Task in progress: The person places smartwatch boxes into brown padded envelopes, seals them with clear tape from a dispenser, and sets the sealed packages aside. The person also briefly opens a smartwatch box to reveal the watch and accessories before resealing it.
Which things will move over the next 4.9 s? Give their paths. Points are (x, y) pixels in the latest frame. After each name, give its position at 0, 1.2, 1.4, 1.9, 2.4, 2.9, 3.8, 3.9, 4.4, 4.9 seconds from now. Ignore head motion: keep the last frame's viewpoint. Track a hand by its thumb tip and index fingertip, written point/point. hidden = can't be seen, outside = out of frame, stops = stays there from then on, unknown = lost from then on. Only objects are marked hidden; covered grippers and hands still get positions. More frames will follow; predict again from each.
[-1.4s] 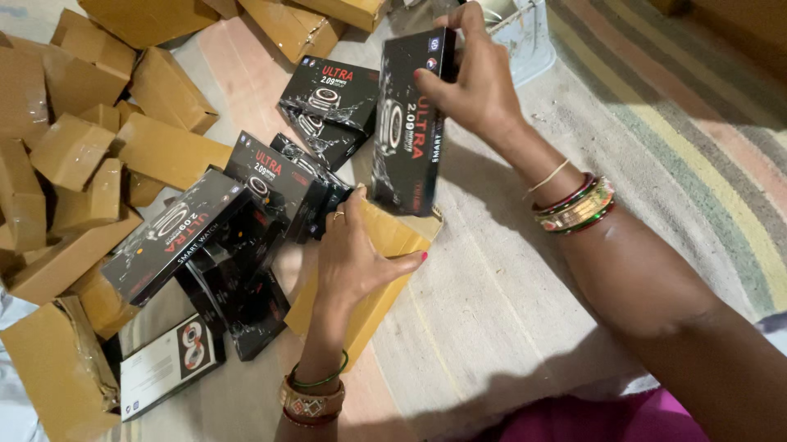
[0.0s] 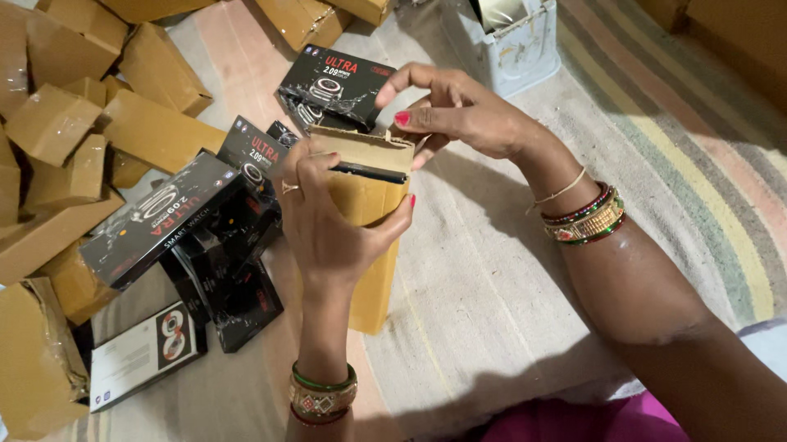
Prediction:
brown cardboard mailer: (359, 233) (376, 244) (385, 238) (396, 227) (402, 234) (404, 233) (407, 228) (410, 225) (404, 232) (404, 236)
strip of clear tape: hidden hidden hidden hidden hidden (534, 10) (528, 35) (532, 36) (479, 111) (434, 148)
left hand: (406, 194)/(334, 155) (441, 200)/(405, 162) (427, 193)/(408, 191) (429, 161)/(431, 151) (443, 165)/(439, 154) (449, 158)/(445, 152) (441, 160)/(445, 139) (440, 158)/(446, 137) (436, 151)/(433, 146) (429, 151)/(430, 148)
right hand: (400, 123)/(382, 104) (443, 165)/(435, 139) (452, 155)/(439, 133) outside outside/(523, 10) (554, 1)/(554, 7) (530, 52)/(535, 54) (541, 50)/(547, 50) (491, 112)/(487, 109) (436, 152)/(438, 144)

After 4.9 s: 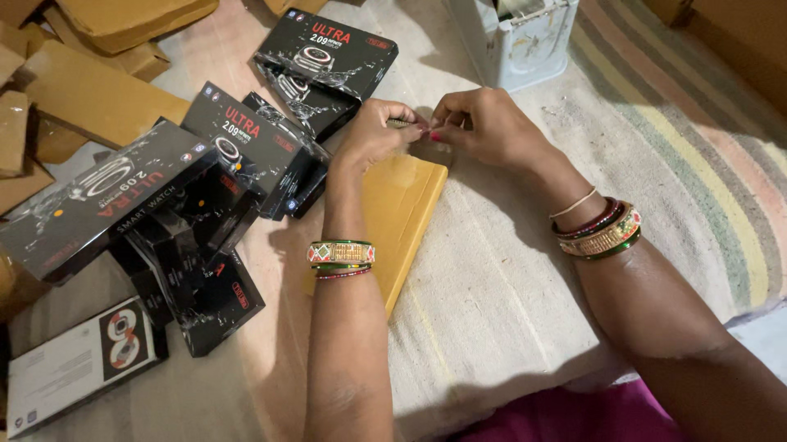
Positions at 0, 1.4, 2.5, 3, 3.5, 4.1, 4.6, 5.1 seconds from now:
brown cardboard mailer: (391, 223) (391, 224) (389, 220) (389, 219) (386, 220) (388, 218) (359, 220) (359, 220)
strip of clear tape: hidden hidden hidden hidden hidden hidden outside (544, 18)
left hand: (418, 134)/(419, 131) (439, 139)/(433, 130) (427, 139)/(421, 134) (418, 129)/(417, 128) (408, 127)/(413, 117) (391, 95)/(400, 107) (498, 75)/outside (491, 43)/outside
right hand: (434, 134)/(435, 126) (452, 151)/(450, 104) (439, 143)/(444, 130) (446, 146)/(451, 139) (505, 84)/(493, 83) (525, 8)/outside outside/(539, 5) (567, 31)/(569, 44)

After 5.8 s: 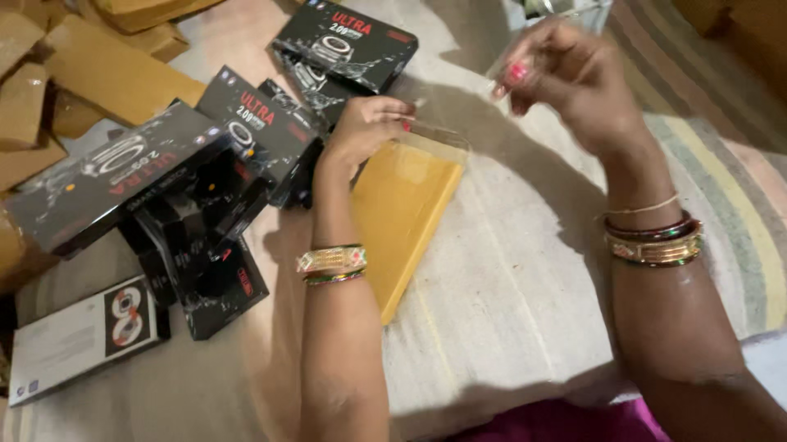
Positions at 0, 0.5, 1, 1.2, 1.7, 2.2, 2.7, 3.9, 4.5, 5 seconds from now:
strip of clear tape: (502, 71) (398, 134) (411, 126) (415, 120) (417, 117) (416, 121) (418, 128) (419, 130) (426, 128) (422, 123)
left hand: (403, 125)/(408, 107) (386, 104)/(404, 107) (400, 113)/(402, 111) (400, 109)/(400, 104) (401, 108)/(398, 100) (402, 120)/(394, 101) (403, 135)/(397, 126) (418, 141)/(415, 131) (415, 131)/(412, 127) (407, 122)/(406, 124)
right hand: (514, 68)/(513, 59) (423, 149)/(415, 137) (427, 132)/(426, 122) (430, 121)/(435, 110) (432, 118)/(437, 111) (437, 123)/(443, 119) (441, 137)/(449, 132) (426, 131)/(430, 127) (441, 91)/(458, 81) (436, 116)/(452, 85)

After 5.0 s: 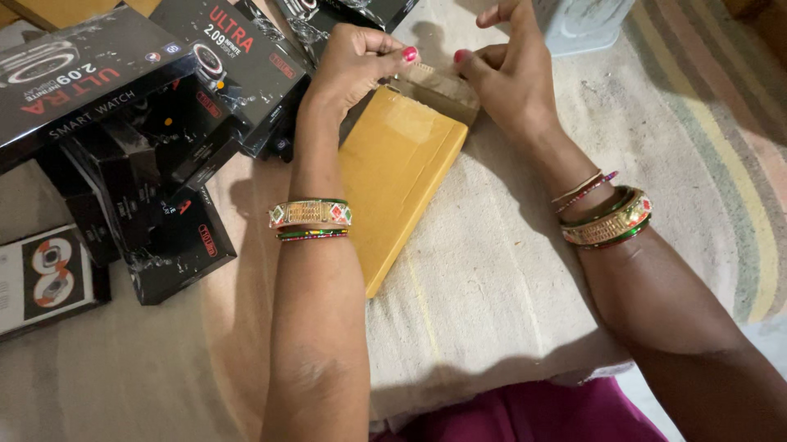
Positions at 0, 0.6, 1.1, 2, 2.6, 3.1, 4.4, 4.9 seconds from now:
brown cardboard mailer: (391, 176) (391, 178) (388, 178) (394, 174) (397, 173) (392, 174) (398, 178) (417, 164)
strip of clear tape: (434, 59) (420, 52) (418, 67) (439, 76) (439, 76) (445, 77) hidden hidden
left hand: (414, 56)/(411, 59) (403, 44)/(407, 36) (412, 55)/(411, 59) (416, 69)/(411, 61) (406, 65)/(407, 54) (414, 74)/(413, 53) (456, 147)/(350, 36) (470, 166)/(420, 35)
right hand: (457, 50)/(483, 11) (445, 45)/(442, 33) (417, 98)/(418, 86) (458, 85)/(468, 64) (478, 86)/(492, 63) (497, 63)/(501, 34) (469, 61)/(467, 63) (474, 72)/(470, 70)

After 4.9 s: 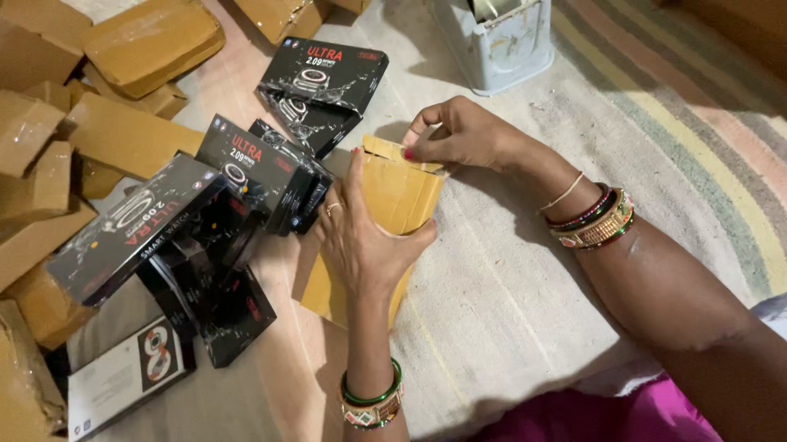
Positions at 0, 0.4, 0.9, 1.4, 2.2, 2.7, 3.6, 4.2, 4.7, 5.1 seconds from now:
brown cardboard mailer: (375, 233) (375, 233) (379, 237) (372, 241) (369, 243) (368, 247) (369, 261) (364, 269) (358, 272) (354, 273)
strip of clear tape: hidden hidden hidden hidden hidden (505, 5) (499, 64) (383, 184) (365, 189) (351, 194)
left hand: (427, 223)/(351, 148) (430, 225)/(372, 154) (433, 221)/(377, 151) (433, 228)/(375, 157) (430, 226)/(378, 161) (432, 226)/(378, 157) (391, 214)/(373, 174) (391, 231)/(364, 179) (383, 234)/(358, 183) (384, 230)/(346, 175)
right hand: (406, 156)/(409, 153) (402, 161)/(414, 163) (394, 155)/(394, 159) (389, 167)/(378, 172) (487, 9)/(506, 11) (515, 6)/(521, 18) (504, 60)/(507, 61) (386, 188)/(384, 186) (383, 189)/(412, 102) (367, 210)/(351, 167)

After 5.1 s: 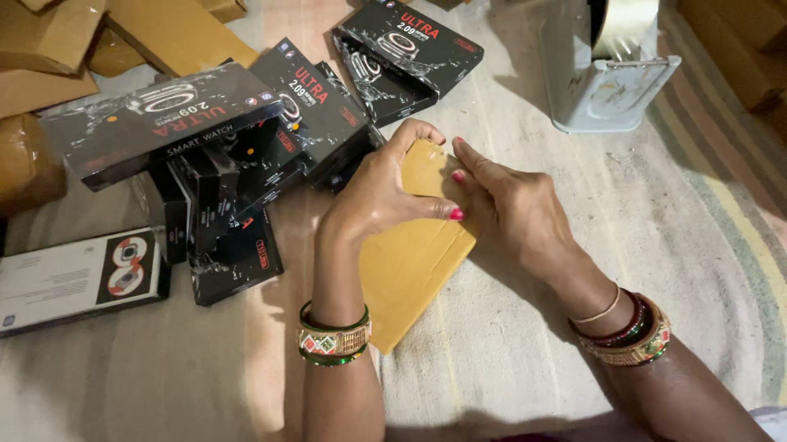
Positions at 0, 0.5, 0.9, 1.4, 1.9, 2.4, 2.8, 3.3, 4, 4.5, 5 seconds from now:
brown cardboard mailer: (412, 246) (413, 244) (427, 228) (470, 195) (442, 207) (447, 200) (475, 165) (488, 165) (508, 155) hidden hidden
left hand: (458, 212)/(435, 143) (456, 212)/(429, 145) (449, 225)/(426, 173) (454, 210)/(411, 173) (409, 211)/(376, 186) (400, 209)/(360, 176) (366, 235)/(304, 183) (499, 226)/(449, 171) (432, 225)/(432, 195) (441, 220)/(443, 206) (431, 218)/(430, 205)
right hand: (456, 185)/(457, 135) (467, 181)/(459, 154) (526, 148)/(490, 145) (511, 136)/(533, 92) (468, 188)/(491, 129) (490, 174)/(514, 122) (566, 151)/(554, 118) (467, 204)/(448, 157) (615, 107)/(616, 80) unknown

